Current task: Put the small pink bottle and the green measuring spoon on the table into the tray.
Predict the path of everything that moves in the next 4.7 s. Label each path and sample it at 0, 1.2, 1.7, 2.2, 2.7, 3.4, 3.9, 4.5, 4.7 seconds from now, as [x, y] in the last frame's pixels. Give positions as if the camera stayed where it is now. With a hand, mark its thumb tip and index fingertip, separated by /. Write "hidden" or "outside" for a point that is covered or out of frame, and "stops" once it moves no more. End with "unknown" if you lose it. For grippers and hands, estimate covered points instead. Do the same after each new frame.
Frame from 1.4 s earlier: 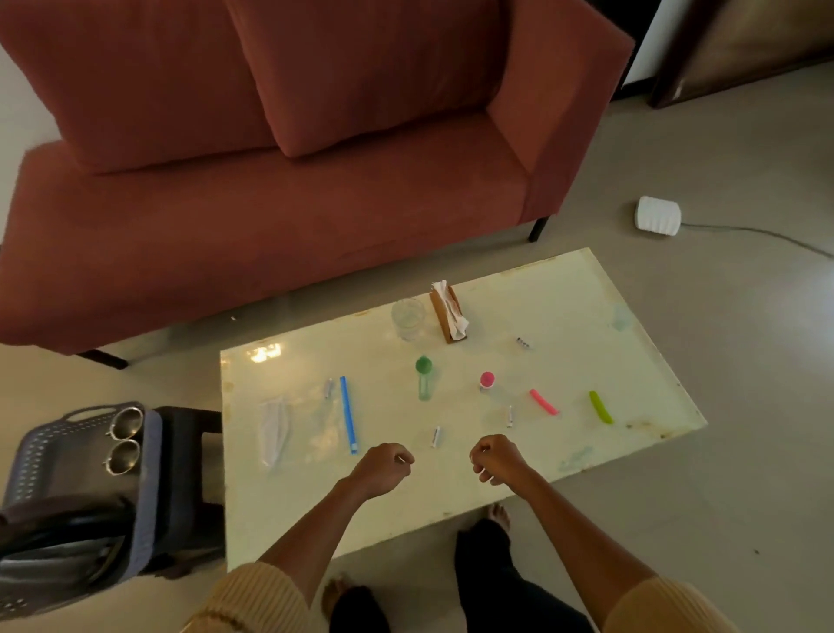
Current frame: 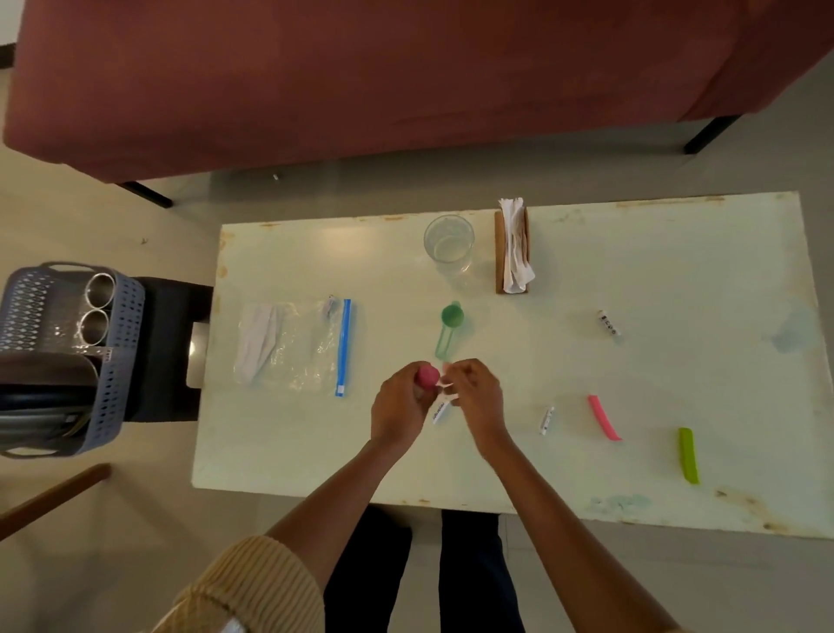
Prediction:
small bottle with pink cap: [427, 377] [19, 541] outside outside outside outside outside outside outside
green measuring spoon: [450, 325] [154, 499] outside outside outside outside [18, 329] [92, 359] [93, 354]
left hand: [437, 384]/[434, 374] [91, 517]/[95, 491] outside outside outside outside outside outside outside
right hand: [445, 367]/[448, 375] [149, 538]/[128, 538] outside outside outside outside outside/[1, 306] [100, 365]/[92, 356] [92, 352]/[91, 342]

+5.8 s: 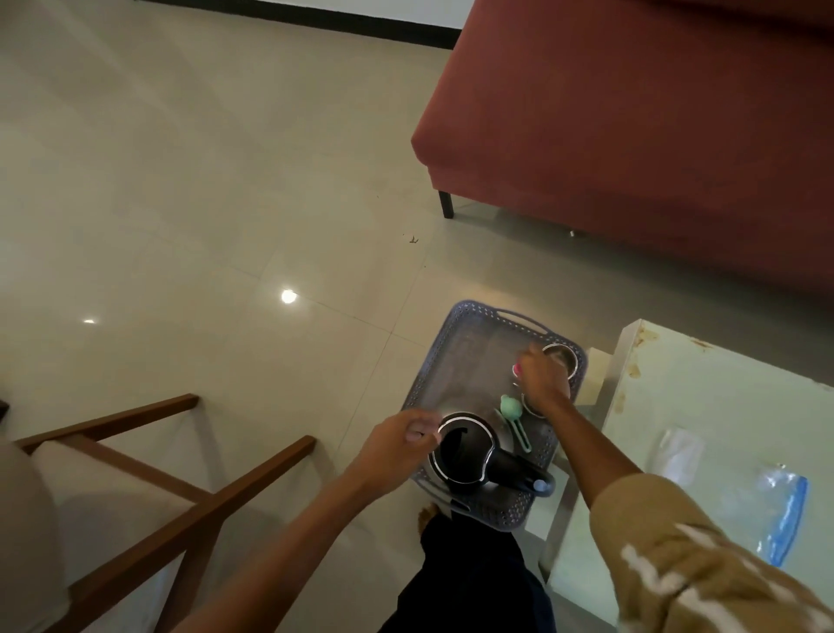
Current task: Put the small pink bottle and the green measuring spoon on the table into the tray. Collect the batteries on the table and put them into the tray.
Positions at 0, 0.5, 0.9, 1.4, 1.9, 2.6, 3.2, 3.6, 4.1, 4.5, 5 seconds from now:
left hand: [436, 430]/[442, 419] [455, 428]/[461, 418] [466, 490]/[476, 474] [582, 632]/[592, 612] outside outside outside outside outside outside outside
right hand: [526, 370]/[523, 367] [526, 372]/[529, 362] [530, 439]/[526, 427] outside/[627, 620] outside outside outside outside outside outside outside

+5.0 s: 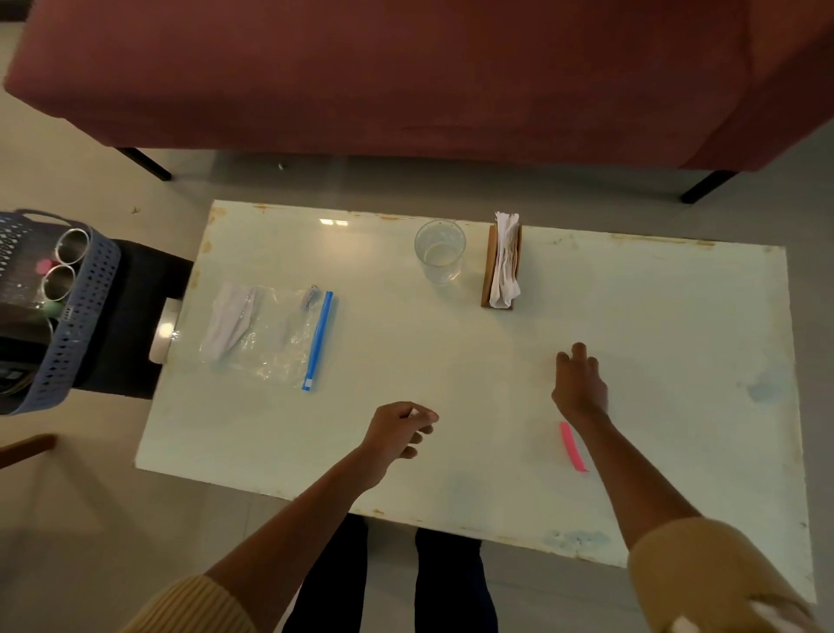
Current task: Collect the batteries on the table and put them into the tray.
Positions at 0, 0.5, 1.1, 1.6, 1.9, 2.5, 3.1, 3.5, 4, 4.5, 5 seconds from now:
white battery: [408, 444] [398, 445] [331, 461] [305, 458] [289, 459] [242, 444] [214, 404] [200, 408] [100, 469] outside outside
white battery: [529, 387] [465, 420] [339, 459] [313, 456] [298, 458] [251, 441] [221, 398] [206, 401] [108, 463] outside outside
white battery: [411, 419] [411, 419] [411, 419] [399, 426] [371, 422] [267, 439] [238, 392] [224, 395] [136, 451] outside outside
white battery: [310, 298] [310, 298] [310, 298] [310, 298] [310, 298] [310, 298] [312, 294] [325, 307] [145, 442] outside outside
clear zip bag with blue seal: [267, 333] [267, 333] [267, 333] [267, 333] [267, 333] [267, 333] [267, 333] [255, 337] [220, 350] stops
left hand: [434, 415]/[436, 420] [413, 418]/[418, 423] [343, 436]/[355, 441] [327, 441]/[337, 439] [308, 443]/[321, 441] [269, 427]/[282, 429] [228, 381]/[246, 377] [215, 384]/[231, 378] [116, 442]/[146, 430] outside outside
right hand: [575, 383]/[567, 368] [454, 437]/[456, 415] [386, 443]/[378, 414] [398, 436]/[404, 419] [367, 431]/[367, 409] [256, 458]/[253, 419] [315, 291]/[314, 282] [322, 303]/[333, 303] [118, 455]/[97, 453] outside outside

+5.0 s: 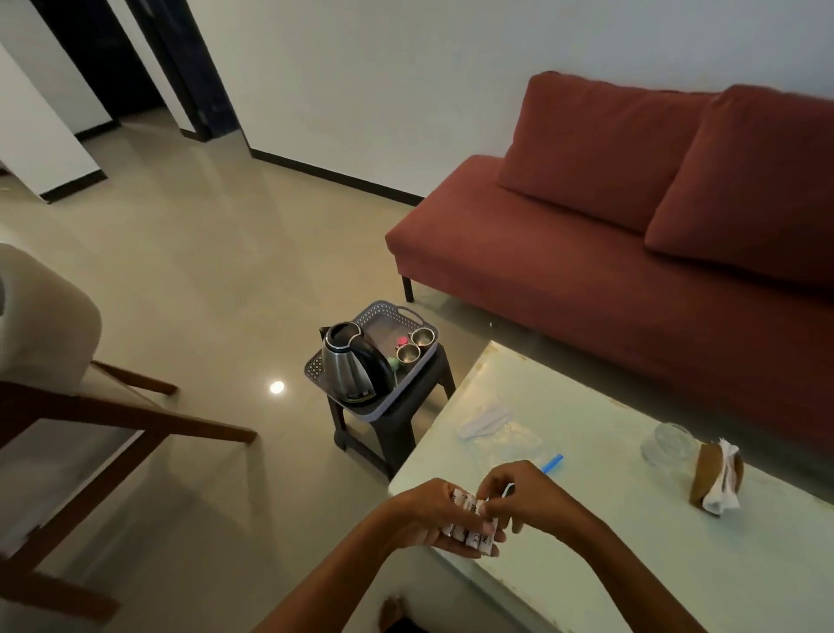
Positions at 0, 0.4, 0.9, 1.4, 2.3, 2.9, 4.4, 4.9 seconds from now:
white battery: [452, 513] [347, 433] [241, 386] [251, 310] [271, 305] [271, 307] [291, 318] [344, 334]
white battery: [464, 519] [355, 441] [253, 389] [260, 312] [277, 301] [277, 302] [293, 316] [347, 335]
white battery: [476, 527] [363, 452] [273, 391] [320, 300] [343, 351] [344, 361] hidden [325, 380]
white battery: [489, 534] [369, 459] [278, 396] [321, 306] [346, 354] [348, 364] hidden [330, 383]
left hand: [492, 526]/[499, 521] [369, 452]/[381, 445] [268, 383]/[278, 387] [270, 302]/[280, 304] [279, 291]/[290, 293] [279, 293]/[290, 294] [294, 285]/[313, 314] [287, 285]/[301, 305]
right hand: [473, 502]/[478, 498] [361, 436]/[366, 433] [276, 381]/[280, 380] [327, 301]/[328, 298] [351, 346]/[348, 346] [350, 346]/[351, 352] [298, 311]/[295, 311] [352, 330]/[350, 332]

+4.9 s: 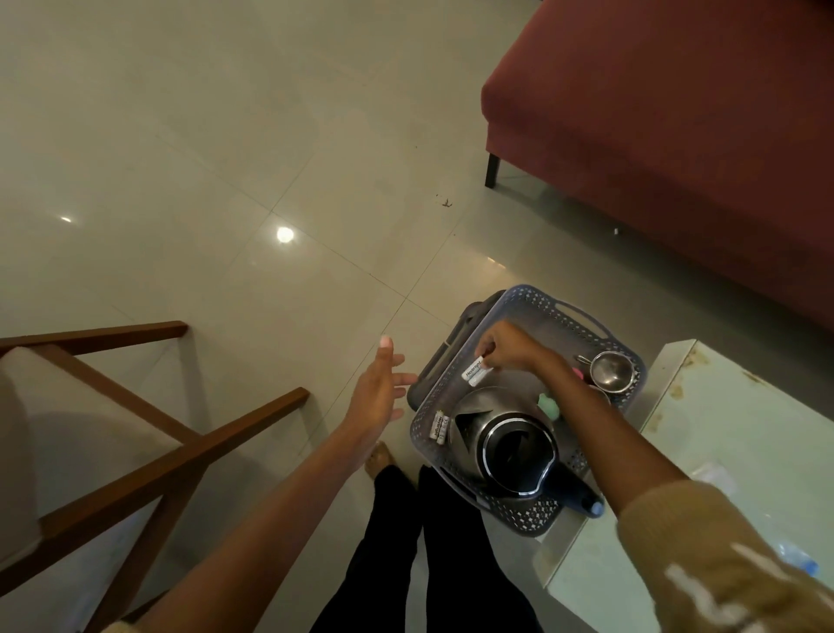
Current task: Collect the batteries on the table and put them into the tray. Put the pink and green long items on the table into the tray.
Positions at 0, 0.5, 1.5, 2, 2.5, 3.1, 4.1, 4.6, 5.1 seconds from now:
white battery: [473, 369] [464, 377] [445, 401] [455, 435] hidden hidden hidden hidden hidden
white battery: [480, 375] [471, 382] [453, 405] hidden hidden hidden hidden hidden hidden
left hand: [383, 335]/[407, 353] [386, 349]/[420, 371] [391, 359]/[424, 381] [425, 383]/[438, 381] [449, 607]/[473, 595] outside outside outside outside
right hand: [492, 368]/[483, 363] [479, 369]/[478, 370] [461, 385]/[463, 389] [475, 389]/[459, 381] outside outside outside outside outside

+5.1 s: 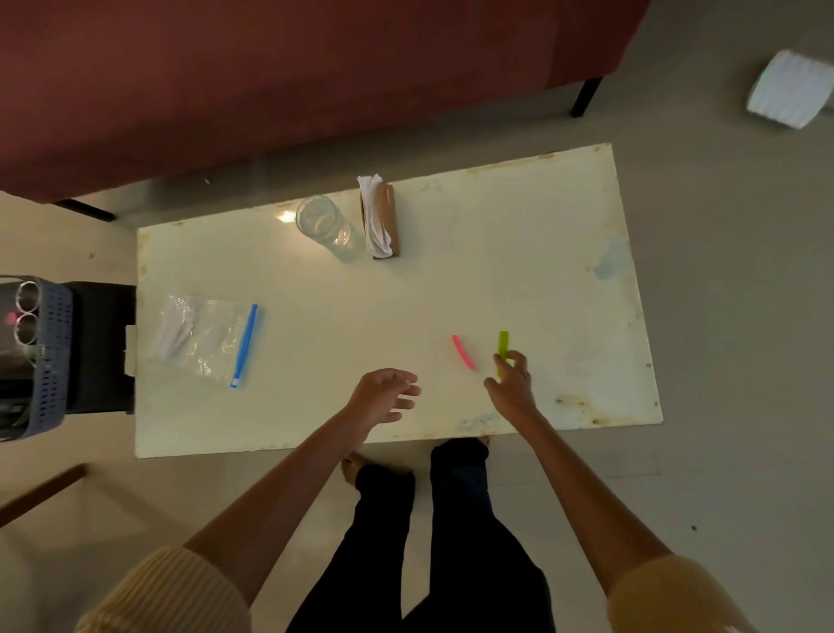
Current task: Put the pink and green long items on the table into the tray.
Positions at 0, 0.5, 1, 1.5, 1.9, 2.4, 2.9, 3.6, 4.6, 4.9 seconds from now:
long pink clip: [464, 352] [464, 352] [458, 351] [314, 390] [168, 486] outside outside outside outside outside
long green clip: [503, 347] [388, 368] [374, 410] [303, 402] [195, 476] outside outside outside outside outside
left hand: [404, 381]/[418, 381] [397, 358]/[402, 362] [380, 397]/[386, 396] [286, 400]/[308, 388] [143, 497]/[179, 479] outside outside outside outside outside
right hand: [491, 381]/[495, 357] [429, 388]/[413, 368] [454, 382]/[457, 365] [319, 411]/[322, 396] [155, 522]/[141, 515] outside outside outside outside outside

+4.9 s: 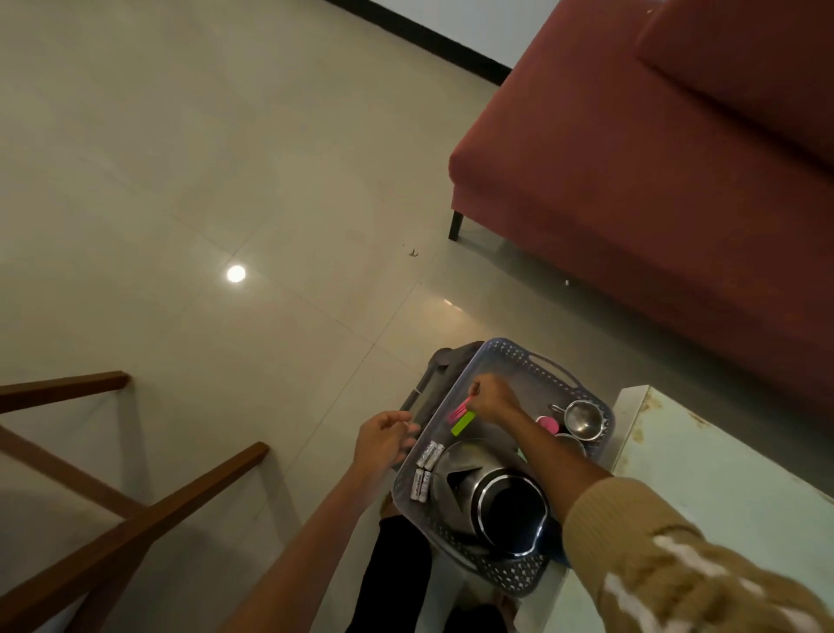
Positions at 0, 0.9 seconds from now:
right hand: [473, 408]/[473, 401] [471, 412]/[467, 417]

